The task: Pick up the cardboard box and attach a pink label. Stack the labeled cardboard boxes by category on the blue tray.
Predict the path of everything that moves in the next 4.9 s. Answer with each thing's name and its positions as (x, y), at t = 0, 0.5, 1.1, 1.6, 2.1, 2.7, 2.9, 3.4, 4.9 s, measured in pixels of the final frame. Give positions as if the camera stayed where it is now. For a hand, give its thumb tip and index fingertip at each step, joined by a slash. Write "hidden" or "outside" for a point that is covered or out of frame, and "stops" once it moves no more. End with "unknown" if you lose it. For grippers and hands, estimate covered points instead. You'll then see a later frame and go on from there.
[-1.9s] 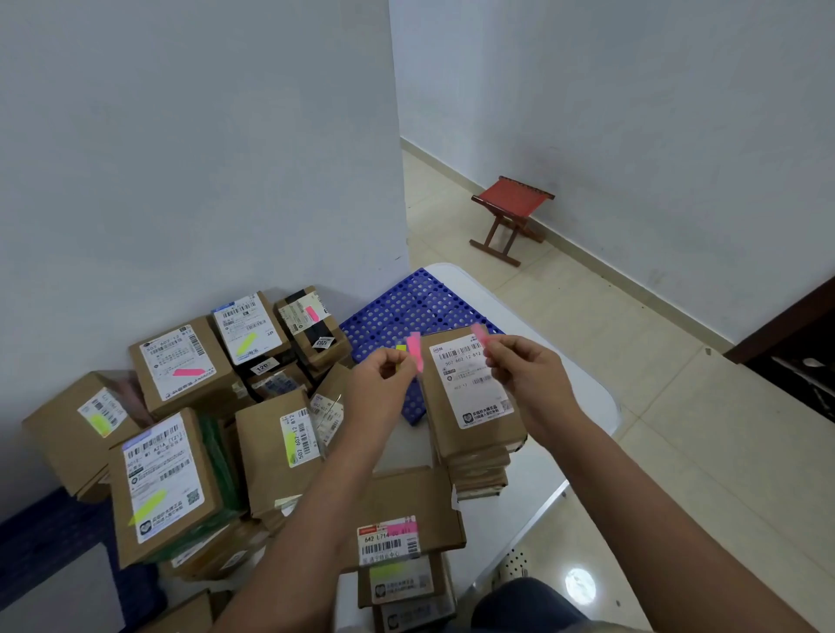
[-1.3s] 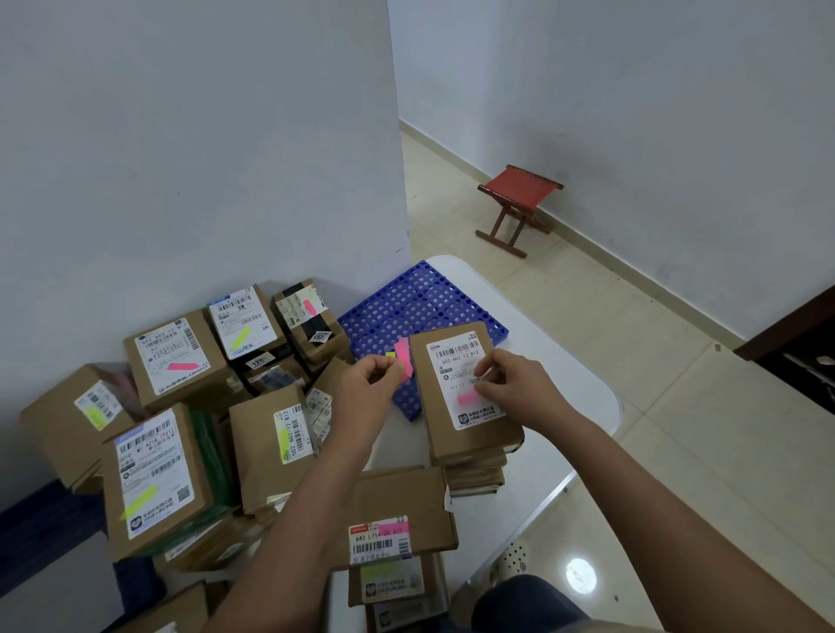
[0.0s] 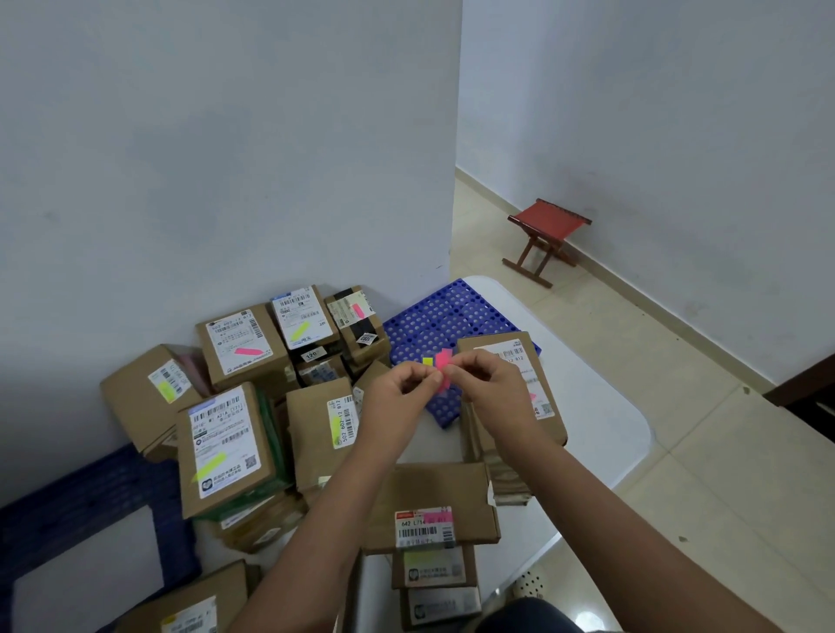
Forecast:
pad of pink and yellow sticky labels: (438, 364) (403, 380) (360, 405) (326, 478) outside outside outside hidden outside
small cardboard box with yellow label: (187, 606) (187, 606) (187, 606) (187, 606) (187, 606) (187, 606) (187, 606) (202, 632) (16, 554)
left hand: (439, 373)/(445, 379) (406, 391)/(385, 374) (364, 419)/(350, 408) (331, 490)/(328, 475) outside outside outside outside outside
right hand: (446, 365)/(444, 369) (415, 383)/(416, 376) (374, 410)/(369, 405) (338, 474)/(331, 480) (265, 567)/(267, 561) outside outside (236, 607)/(251, 590) (68, 496)/(93, 488)

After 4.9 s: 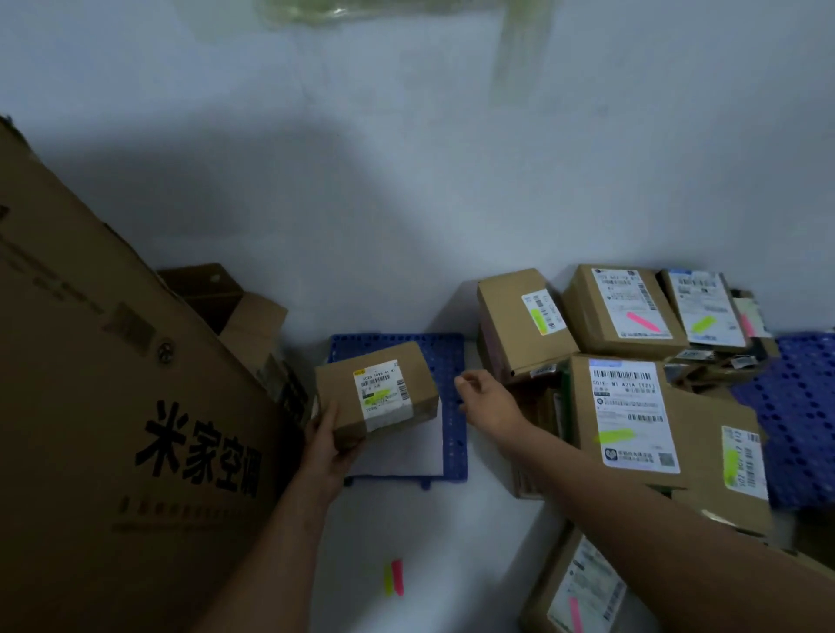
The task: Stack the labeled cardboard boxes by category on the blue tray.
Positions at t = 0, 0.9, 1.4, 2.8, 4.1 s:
small cardboard box with yellow label: (377, 389) (371, 351) (377, 359) stops
cardboard box with green tape: (626, 420) (626, 420) (626, 420) (576, 384) (368, 318)
left hand: (339, 404)/(332, 407) (368, 370)/(368, 368) (422, 381)/(420, 376) (563, 428)/(522, 366) (388, 325)/(381, 332)
right hand: (455, 377)/(458, 376) (437, 379)/(442, 384) (461, 369)/(462, 356) (665, 373)/(641, 377) (492, 315)/(484, 319)

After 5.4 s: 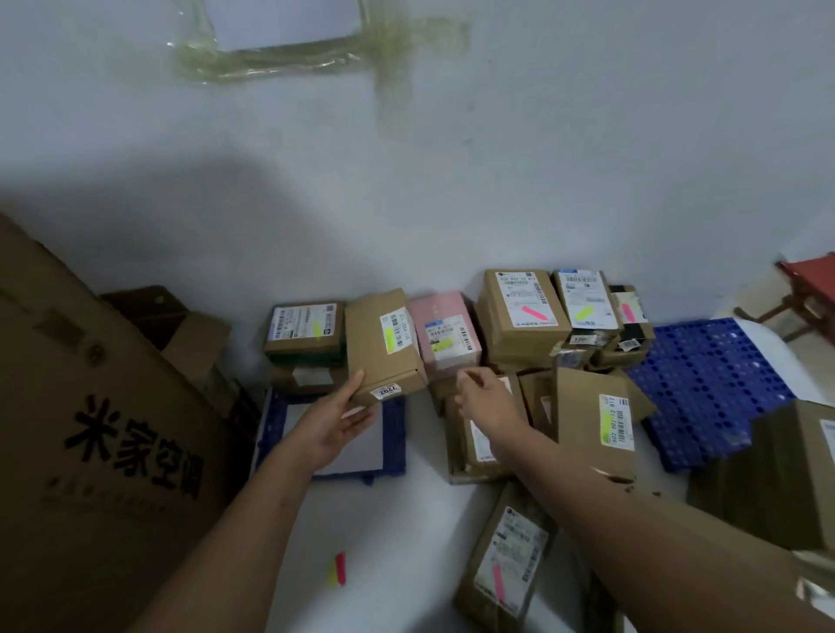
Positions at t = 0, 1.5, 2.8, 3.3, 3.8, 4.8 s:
narrow flat cardboard box with yellow label: (385, 345) (374, 360) (384, 394) stops
pink box with yellow label: (444, 333) (444, 333) (442, 327) (442, 328) (399, 326) (387, 345)
left hand: (365, 375)/(372, 382) (332, 384)/(331, 389) (433, 344)/(415, 350) (428, 339)/(416, 337) (382, 355)/(367, 353) (379, 367)/(378, 368)
right hand: (463, 371)/(457, 371) (391, 387)/(386, 393) (446, 347)/(461, 328) (450, 343)/(462, 333) (445, 330)/(451, 328) (443, 350)/(449, 350)

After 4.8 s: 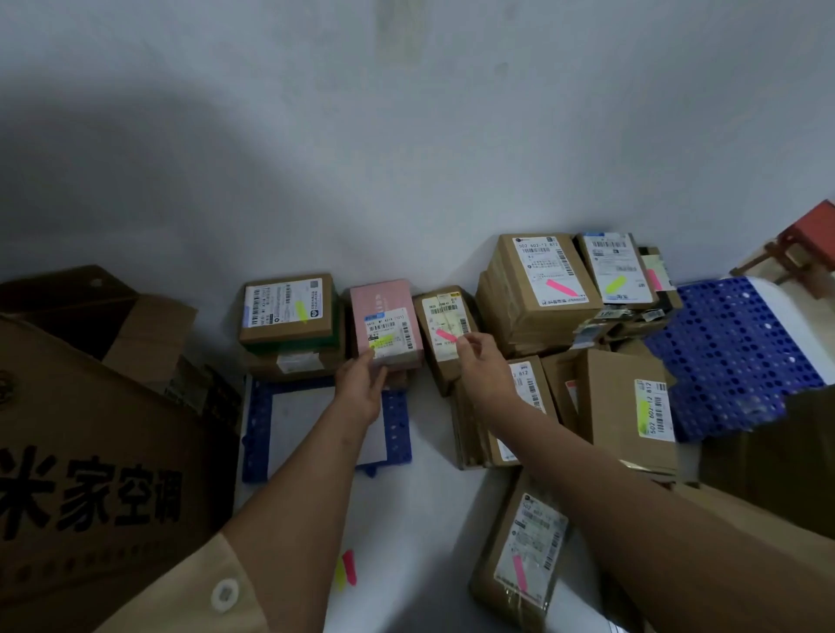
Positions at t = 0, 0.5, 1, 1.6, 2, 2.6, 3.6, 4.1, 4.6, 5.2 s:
wide flat cardboard box with yellow label: (630, 410) (630, 410) (630, 410) (622, 398) (528, 364) (280, 332) (290, 297) stops
left hand: (379, 353)/(377, 352) (412, 385)/(408, 376) (534, 353)/(539, 340) (618, 402)/(590, 380) (516, 373)/(500, 373) (286, 360)/(281, 362) (424, 374)/(415, 360) (564, 436)/(546, 413) (652, 408)/(647, 386) (701, 420)/(704, 403)
right hand: (459, 336)/(463, 332) (502, 343)/(497, 334) (663, 349)/(662, 341) (677, 379)/(662, 387) (650, 341)/(624, 347) (460, 316)/(451, 323) (563, 351)/(549, 349) (711, 408)/(695, 398) (810, 428)/outside outside

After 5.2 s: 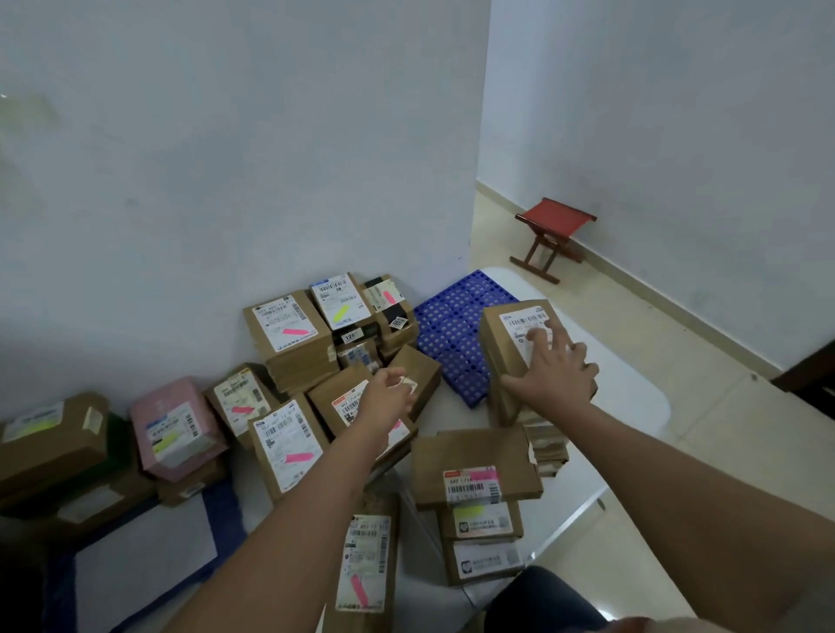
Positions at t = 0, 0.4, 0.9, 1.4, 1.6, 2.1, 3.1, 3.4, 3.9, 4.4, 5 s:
pink sticky label: hidden hidden hidden (494, 286) (488, 277) (482, 258) (479, 255) (479, 255) hidden hidden hidden
tall cardboard box with pink label: (524, 346) (503, 280) (497, 286) (487, 299) (483, 290) (485, 272) stops
small cardboard box with black tape: (389, 307) (389, 307) (389, 307) (389, 307) (389, 307) (389, 307) (382, 305) (382, 304) (470, 264) (482, 251) (478, 251)
left hand: (404, 385)/(405, 372) (411, 349)/(407, 336) (440, 313)/(437, 310) (445, 316)/(444, 316) (442, 318)/(440, 318) (432, 334)/(431, 333) (409, 331)/(374, 316) (409, 331)/(381, 316) (421, 324)/(404, 312) (428, 332)/(420, 328) (457, 348)/(445, 342)
right hand: (500, 376)/(531, 337) (488, 296)/(515, 272) (483, 279)/(506, 267) (489, 294)/(514, 299) (490, 284)/(493, 297) (484, 279)/(484, 289) (402, 299)/(400, 317) (395, 300)/(398, 313) (468, 269)/(475, 278) (478, 253)/(481, 260) (506, 297)/(507, 301)

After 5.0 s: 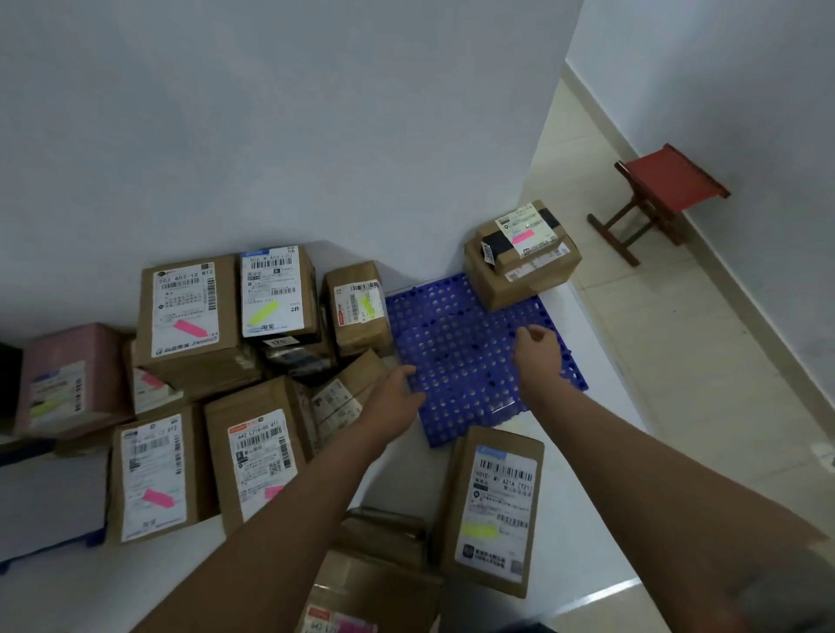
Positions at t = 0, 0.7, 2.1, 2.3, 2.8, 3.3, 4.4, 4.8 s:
cardboard box with blue-marked shipping label and yellow tag: (493, 509) (497, 497) outside outside outside outside outside outside
left hand: (422, 392)/(415, 370) (499, 464)/(474, 436) outside/(32, 436) outside outside outside (103, 493)/(112, 480) (231, 546)/(247, 548)
right hand: (523, 330)/(525, 331) (563, 434)/(528, 443) (201, 375)/(180, 390) (102, 403)/(107, 409) (30, 447)/(45, 454) (69, 445)/(90, 450) (267, 436)/(300, 427) (338, 469)/(332, 493)

